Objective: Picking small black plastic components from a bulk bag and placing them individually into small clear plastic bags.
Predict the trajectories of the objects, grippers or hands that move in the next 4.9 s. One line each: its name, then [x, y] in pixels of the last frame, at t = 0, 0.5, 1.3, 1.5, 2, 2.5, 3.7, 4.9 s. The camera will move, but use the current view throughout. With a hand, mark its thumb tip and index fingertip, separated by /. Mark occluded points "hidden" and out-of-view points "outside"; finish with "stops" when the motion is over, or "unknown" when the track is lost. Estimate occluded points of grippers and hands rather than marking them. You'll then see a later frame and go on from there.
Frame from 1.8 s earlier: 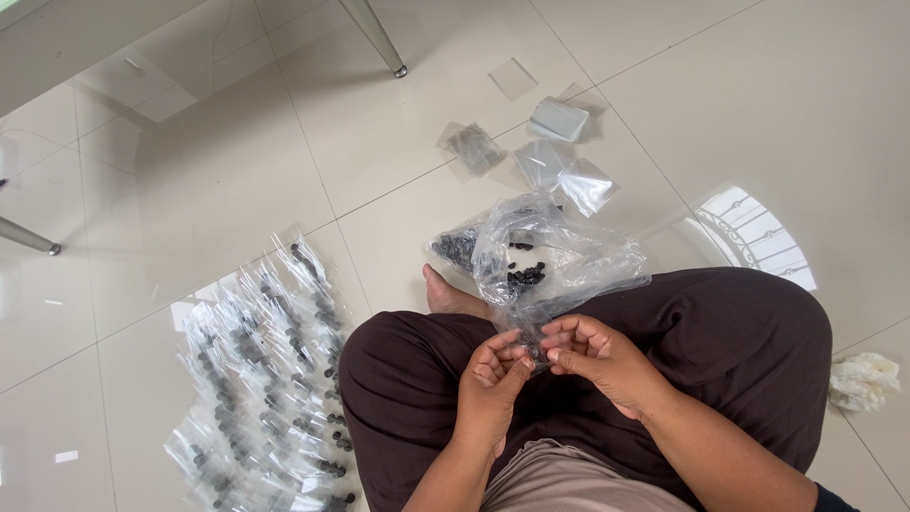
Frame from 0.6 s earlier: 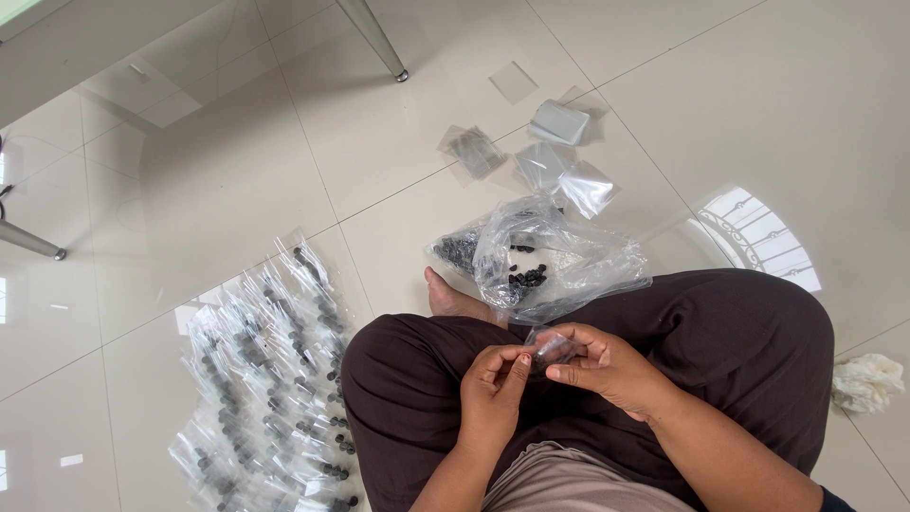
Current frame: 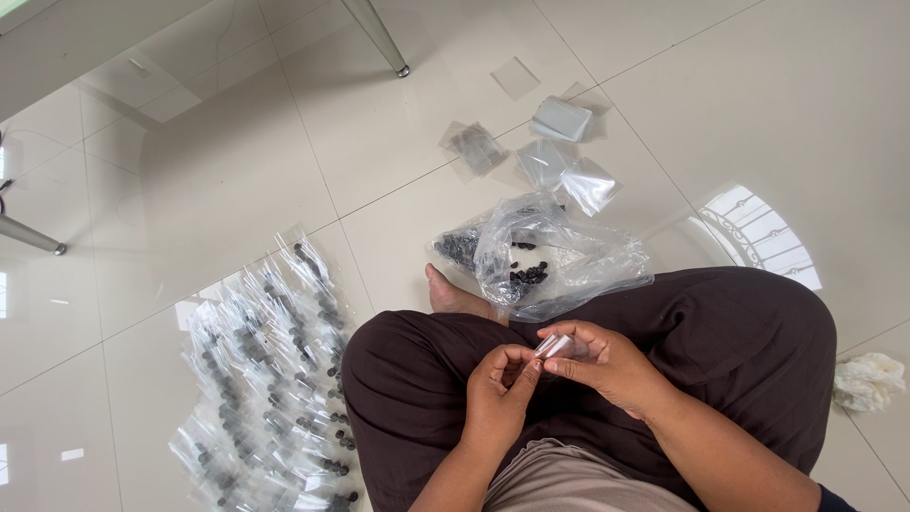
small clear bag of black parts: [555, 347] [552, 351] [536, 338] [535, 344] [526, 348] [523, 344] [502, 343] [504, 353]
left hand: [540, 368]/[540, 362] [536, 366]/[522, 331] [527, 366]/[519, 339] [540, 380]/[528, 343] [531, 362]/[533, 351] [525, 359]/[527, 348] [505, 351]/[501, 342] [508, 347]/[515, 341]
right hand: [553, 369]/[540, 337] [552, 359]/[542, 326] [555, 360]/[542, 326] [554, 361]/[543, 329] [553, 361]/[546, 330] [553, 365]/[542, 332] [537, 363]/[530, 355] [543, 354]/[534, 362]

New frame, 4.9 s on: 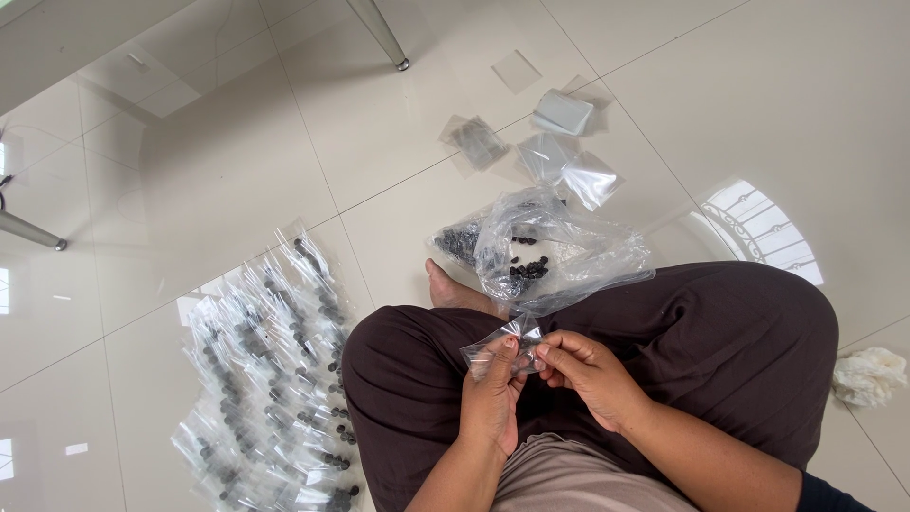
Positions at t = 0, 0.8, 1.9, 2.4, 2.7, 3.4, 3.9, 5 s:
small clear bag of black parts: [505, 350] [439, 377] hidden hidden hidden hidden hidden hidden
crumpled white tissue: [869, 377] [869, 377] [869, 377] outside [796, 304] [647, 317] [658, 325] [891, 294]
left hand: [508, 345]/[516, 338] [418, 394]/[427, 366] [384, 383]/[371, 369] [459, 335]/[450, 309] [663, 378]/[652, 309] [623, 348]/[625, 331] [619, 353]/[626, 330] [607, 379]/[615, 330]
right hand: [544, 352]/[535, 360] [559, 347]/[540, 336] outside [874, 330]/[909, 316] [739, 350]/[750, 316] [628, 353]/[625, 324] [625, 362]/[622, 309] [870, 297]/[894, 294]

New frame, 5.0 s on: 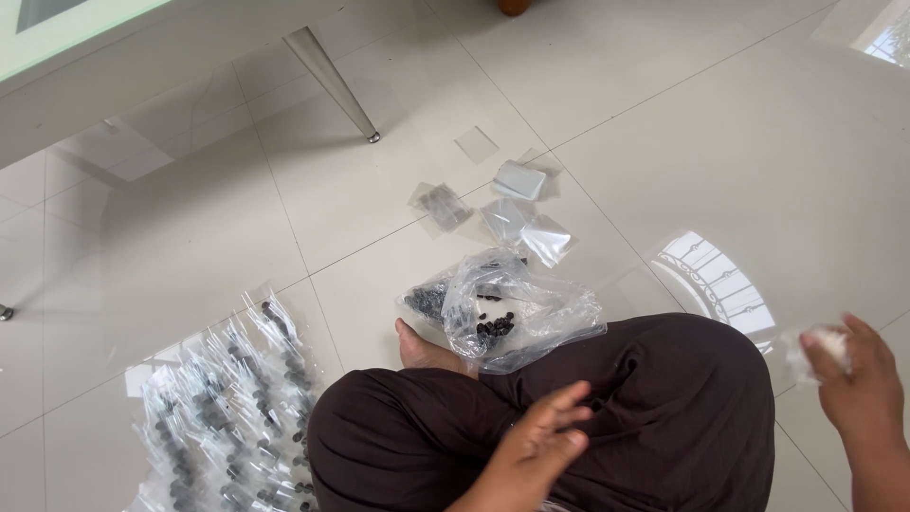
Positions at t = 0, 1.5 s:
left hand: [579, 444]/[583, 391] [371, 295]/[378, 283]
right hand: [809, 343]/[829, 339] [563, 244]/[558, 221]

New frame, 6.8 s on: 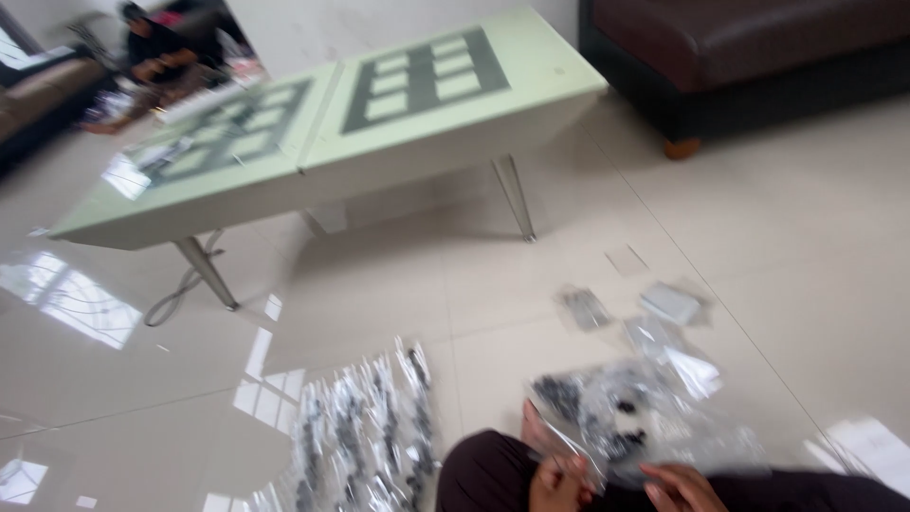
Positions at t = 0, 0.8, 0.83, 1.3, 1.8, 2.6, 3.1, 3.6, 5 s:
small empty clear plastic bag: [572, 452] [616, 485] [617, 484] [625, 475] [622, 478] [643, 485] [646, 480] [636, 473] [592, 444]
left hand: [577, 460]/[581, 468] [623, 494]/[610, 500] [627, 501]/[612, 505] [633, 511]/outside [625, 503]/[599, 508] outside [620, 500]/[614, 479] [603, 471]/[597, 446] [570, 427]/[563, 391]
right hand: [650, 495]/[645, 476] [648, 483]/[637, 458] [651, 481]/[643, 453] [642, 488]/[640, 450] [644, 496]/[645, 455] [647, 509]/[658, 500] [680, 479]/[682, 489] [643, 494]/[624, 484] [595, 460]/[580, 438]

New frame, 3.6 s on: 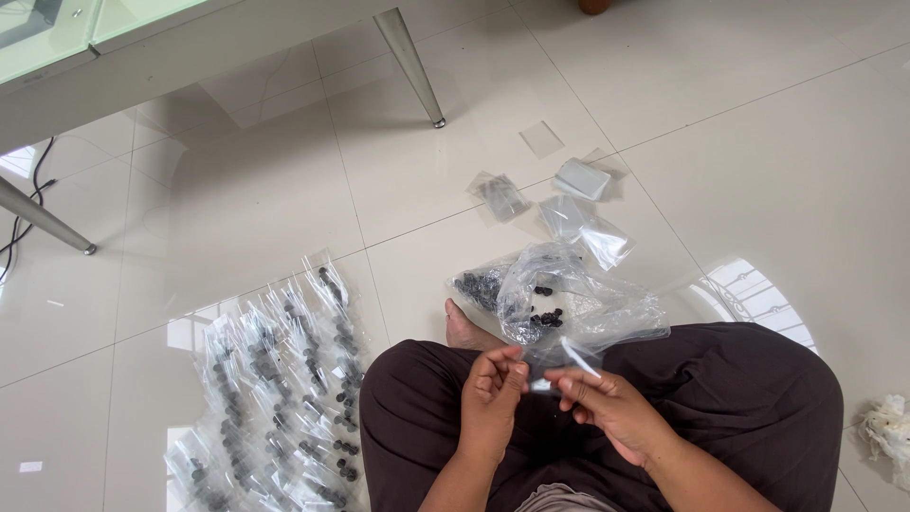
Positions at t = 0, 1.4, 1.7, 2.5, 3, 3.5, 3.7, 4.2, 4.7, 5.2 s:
small empty clear plastic bag: [557, 367] [510, 352] [510, 333] [509, 307] [451, 261] [452, 269] [454, 271] [454, 274] [491, 298] [523, 309]
left hand: [525, 372]/[519, 349] [485, 341]/[478, 302] [466, 314]/[473, 281] [482, 278]/[494, 270] [417, 232]/[431, 231] [415, 244]/[433, 244] [418, 245]/[436, 245] [420, 250]/[437, 249] [490, 256]/[494, 262] [550, 294]/[543, 286]
right hand: [564, 385]/[547, 377] [515, 366]/[499, 347] [517, 354]/[498, 336] [516, 337]/[491, 298] [577, 290]/[559, 280] [565, 303]/[567, 299] [554, 309]/[556, 305] [542, 298]/[547, 294] [562, 300]/[564, 277] [557, 305]/[560, 280]

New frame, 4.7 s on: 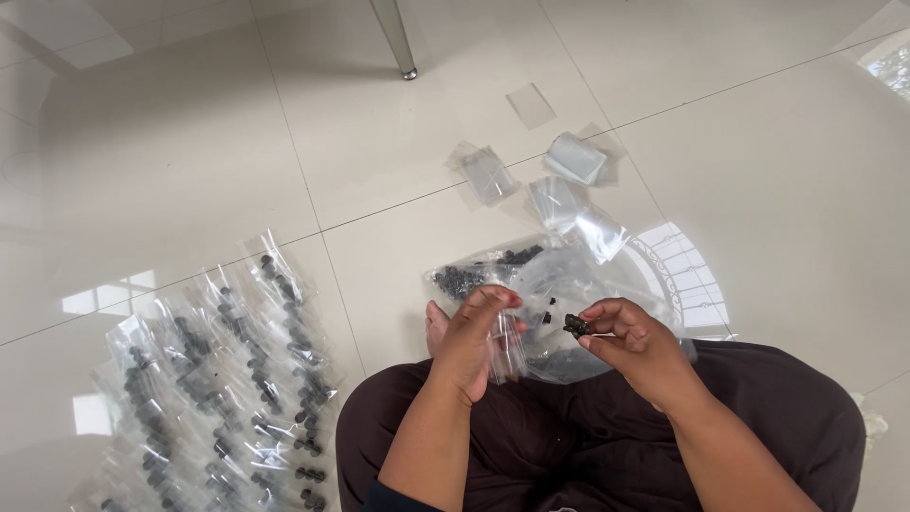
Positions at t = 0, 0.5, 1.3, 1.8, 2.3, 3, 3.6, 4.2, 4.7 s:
small empty clear plastic bag: [505, 346] [539, 354] [548, 354] [550, 357] [542, 353] [529, 347] [538, 351] [556, 366] [562, 390]
bunch of small black components: [576, 326] [574, 331] [579, 328] [581, 332] [575, 321] [497, 287] [513, 295] [546, 304] [589, 342]
left hand: [504, 293]/[506, 296] [574, 341]/[561, 323] [578, 335]/[570, 323] [582, 337]/[576, 325] [563, 327]/[562, 326] [487, 298]/[503, 297] [503, 306]/[517, 303] [533, 315]/[543, 313] [576, 342]/[578, 344]
right hand: [584, 343]/[585, 313] [581, 352]/[583, 321] [575, 345]/[576, 319] [582, 346]/[580, 322] [607, 330]/[603, 307] [555, 392]/[551, 363] [557, 384]/[555, 352] [598, 360]/[605, 339] [601, 362]/[590, 333]

